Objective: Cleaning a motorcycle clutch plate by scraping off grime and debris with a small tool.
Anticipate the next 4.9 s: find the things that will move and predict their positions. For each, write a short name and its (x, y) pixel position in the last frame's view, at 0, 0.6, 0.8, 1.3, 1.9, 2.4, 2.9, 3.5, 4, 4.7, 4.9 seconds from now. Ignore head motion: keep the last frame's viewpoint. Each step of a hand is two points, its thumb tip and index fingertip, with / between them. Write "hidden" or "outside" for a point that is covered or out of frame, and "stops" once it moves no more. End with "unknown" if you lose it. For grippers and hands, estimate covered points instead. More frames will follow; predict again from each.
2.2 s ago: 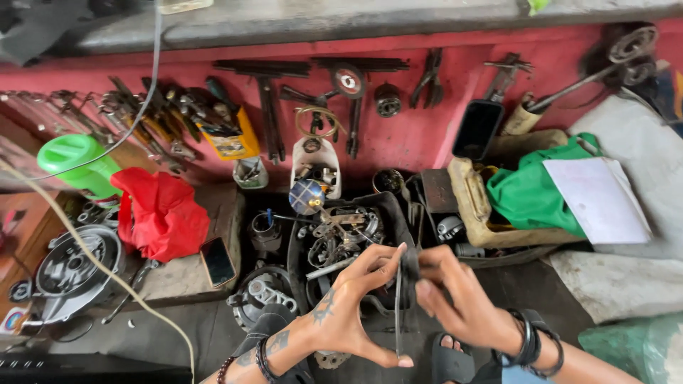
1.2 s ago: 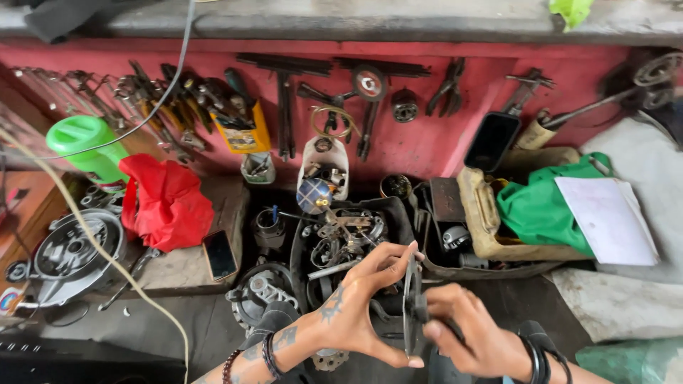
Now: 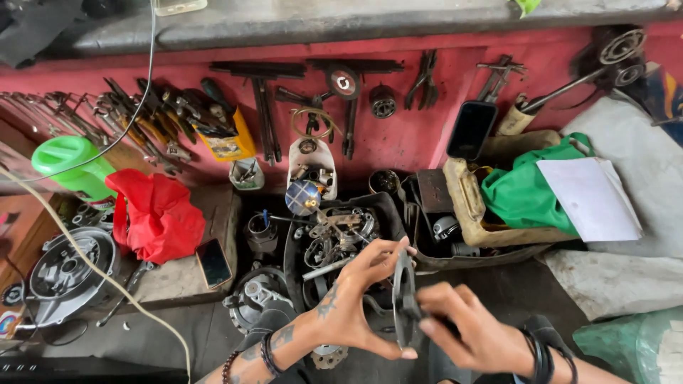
thin gray metal clutch plate: (402, 299) (368, 304) (363, 294) (402, 288) (425, 290) (418, 297) (391, 310) (382, 286) (402, 299) (399, 289) (397, 286)
small dark scraping brush: (418, 310) (389, 265) (388, 302) (422, 256) (438, 322) (435, 308) (410, 274) (406, 309) (420, 271) (420, 289) (416, 288)
left hand: (412, 355)/(409, 237) (381, 363)/(371, 248) (381, 348)/(363, 233) (417, 343)/(407, 227) (433, 341)/(434, 231) (427, 360)/(426, 238) (395, 373)/(403, 248) (387, 343)/(397, 235) (404, 358)/(416, 247) (405, 343)/(409, 237) (404, 339)/(409, 262)
right hand: (426, 323)/(418, 302) (397, 278)/(391, 266) (395, 312)/(387, 293) (428, 266)/(417, 252) (445, 328)/(431, 308) (440, 316)/(430, 298) (421, 287)/(413, 275) (411, 318)/(404, 304) (428, 284)/(422, 273) (427, 301)/(420, 288) (424, 302)/(418, 286)

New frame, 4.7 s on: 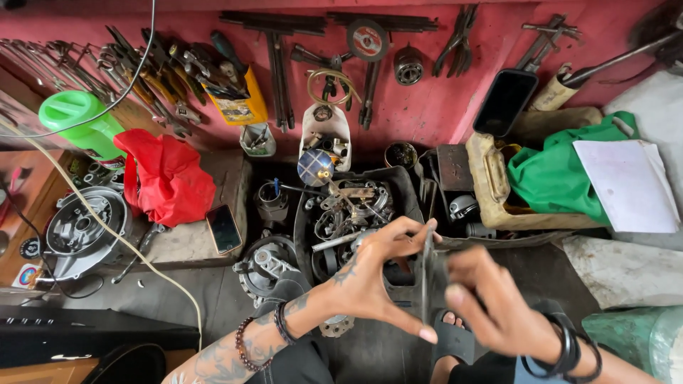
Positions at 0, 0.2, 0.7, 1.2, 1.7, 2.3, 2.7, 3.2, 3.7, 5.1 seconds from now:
thin gray metal clutch plate: (427, 279) (424, 276) (421, 273) (428, 294) (423, 284) (427, 288) (431, 299) (430, 282) (428, 289) (439, 292)
small dark scraping brush: (444, 277) (440, 276) (439, 296) (449, 262) (438, 295) (448, 265) (457, 267) (450, 298) (452, 298) (450, 285)
left hand: (430, 337)/(441, 224) (430, 334)/(437, 250) (427, 332)/(438, 228) (427, 357)/(446, 237) (426, 348)/(439, 223) (432, 351)/(444, 220) (435, 362)/(450, 232) (438, 344)/(441, 229) (437, 355)/(439, 232) (445, 352)/(452, 232)
right hand: (452, 291)/(444, 275) (448, 292)/(442, 273) (447, 307)/(442, 288) (456, 277)/(446, 260) (449, 301)/(441, 282) (455, 277)/(447, 265) (464, 281)/(460, 269) (461, 316)/(459, 292) (464, 313)/(458, 290) (457, 298)/(450, 280)

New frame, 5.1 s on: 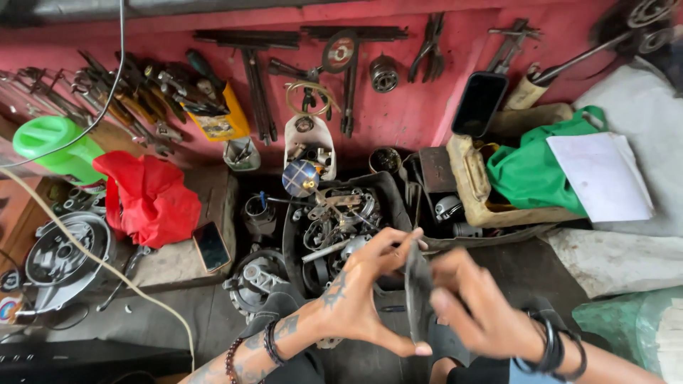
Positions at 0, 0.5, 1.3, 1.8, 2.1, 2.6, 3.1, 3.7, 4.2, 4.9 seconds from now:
thin gray metal clutch plate: (416, 292) (431, 295) (395, 289) (393, 291) (403, 295) (433, 299) (430, 292) (408, 293) (387, 292) (401, 290)
small dark scraping brush: (431, 284) (446, 299) (414, 289) (414, 255) (422, 273) (449, 263) (441, 299) (426, 271) (408, 265) (422, 251)
left hand: (425, 351)/(426, 232) (440, 362)/(444, 229) (405, 351)/(404, 229) (404, 354)/(402, 230) (412, 357)/(414, 231) (442, 360)/(451, 239) (444, 355)/(438, 230) (418, 352)/(413, 234) (397, 350)/(389, 233) (408, 345)/(406, 231)
right hand: (438, 296)/(431, 279) (456, 313)/(443, 290) (422, 300)/(414, 281) (423, 267)/(414, 259) (435, 287)/(431, 272) (457, 276)/(445, 265) (450, 313)/(445, 293) (432, 289)/(435, 279) (414, 279)/(418, 272) (426, 267)/(424, 266)

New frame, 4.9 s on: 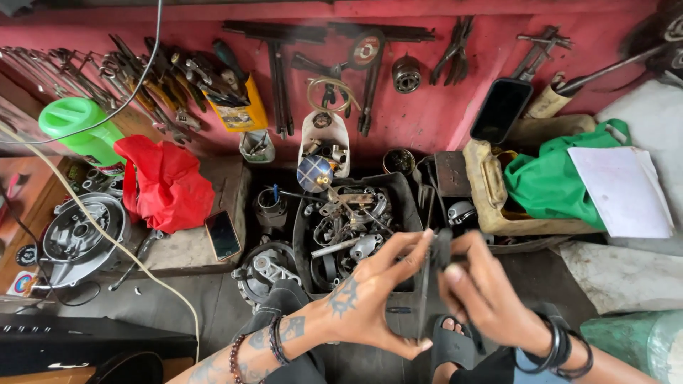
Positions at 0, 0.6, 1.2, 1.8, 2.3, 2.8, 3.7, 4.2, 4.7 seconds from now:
thin gray metal clutch plate: (425, 290) (442, 284) (433, 287) (423, 306) (420, 297) (435, 296) (437, 299) (426, 281) (421, 276)
small dark scraping brush: (445, 253) (459, 259) (445, 295) (435, 280) (433, 310) (445, 299) (451, 244) (439, 273) (434, 286)
left hand: (428, 345)/(432, 232) (453, 337)/(453, 227) (437, 334)/(450, 235) (424, 371)/(431, 244) (423, 359)/(437, 238) (437, 356)/(449, 236) (443, 363)/(449, 266) (438, 336)/(432, 220) (432, 327)/(430, 214)
right hand: (449, 269)/(445, 269) (461, 273)/(458, 272) (450, 306)/(439, 297) (442, 294)/(435, 281) (441, 324)/(436, 313) (454, 310)/(445, 300) (460, 258)/(446, 250) (444, 283)/(434, 272) (439, 294)/(434, 290)

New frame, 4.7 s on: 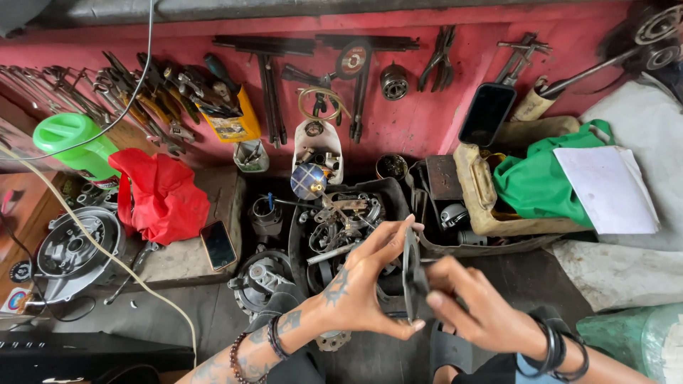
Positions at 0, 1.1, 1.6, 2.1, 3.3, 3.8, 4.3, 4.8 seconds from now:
thin gray metal clutch plate: (410, 275) (414, 282) (422, 293) (419, 290) (418, 279) (418, 290) (426, 295) (425, 291)
small dark scraping brush: (425, 286) (427, 289) (439, 259) (431, 275) (435, 310) (433, 278) (442, 256) (439, 253)
left hand: (422, 326)/(417, 215) (429, 333)/(422, 223) (431, 349)/(433, 236) (430, 341)/(433, 243) (421, 330)/(432, 258) (420, 348)/(428, 271) (424, 355)/(432, 252) (428, 349)/(412, 279)
right hand: (429, 294)/(425, 290) (432, 298)/(435, 303) (445, 272)/(439, 272) (438, 288)/(442, 288) (442, 319)/(441, 319) (438, 289)/(440, 290) (449, 269)/(452, 276) (446, 265)/(446, 270)

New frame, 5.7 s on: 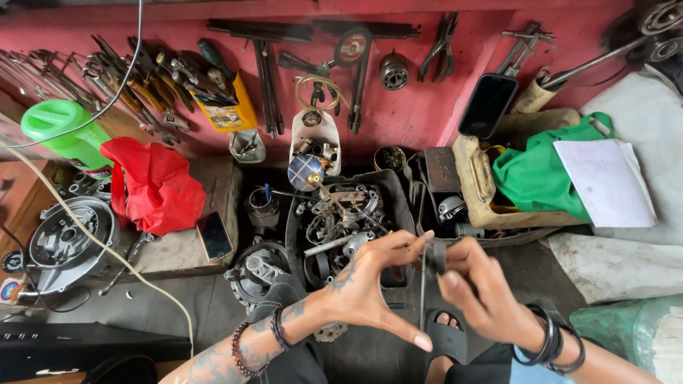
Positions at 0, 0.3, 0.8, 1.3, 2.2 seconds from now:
left hand: (426, 349)/(438, 234) (421, 354)/(436, 234) (423, 354)/(442, 237) (429, 349)/(423, 274) (424, 355)/(442, 231)

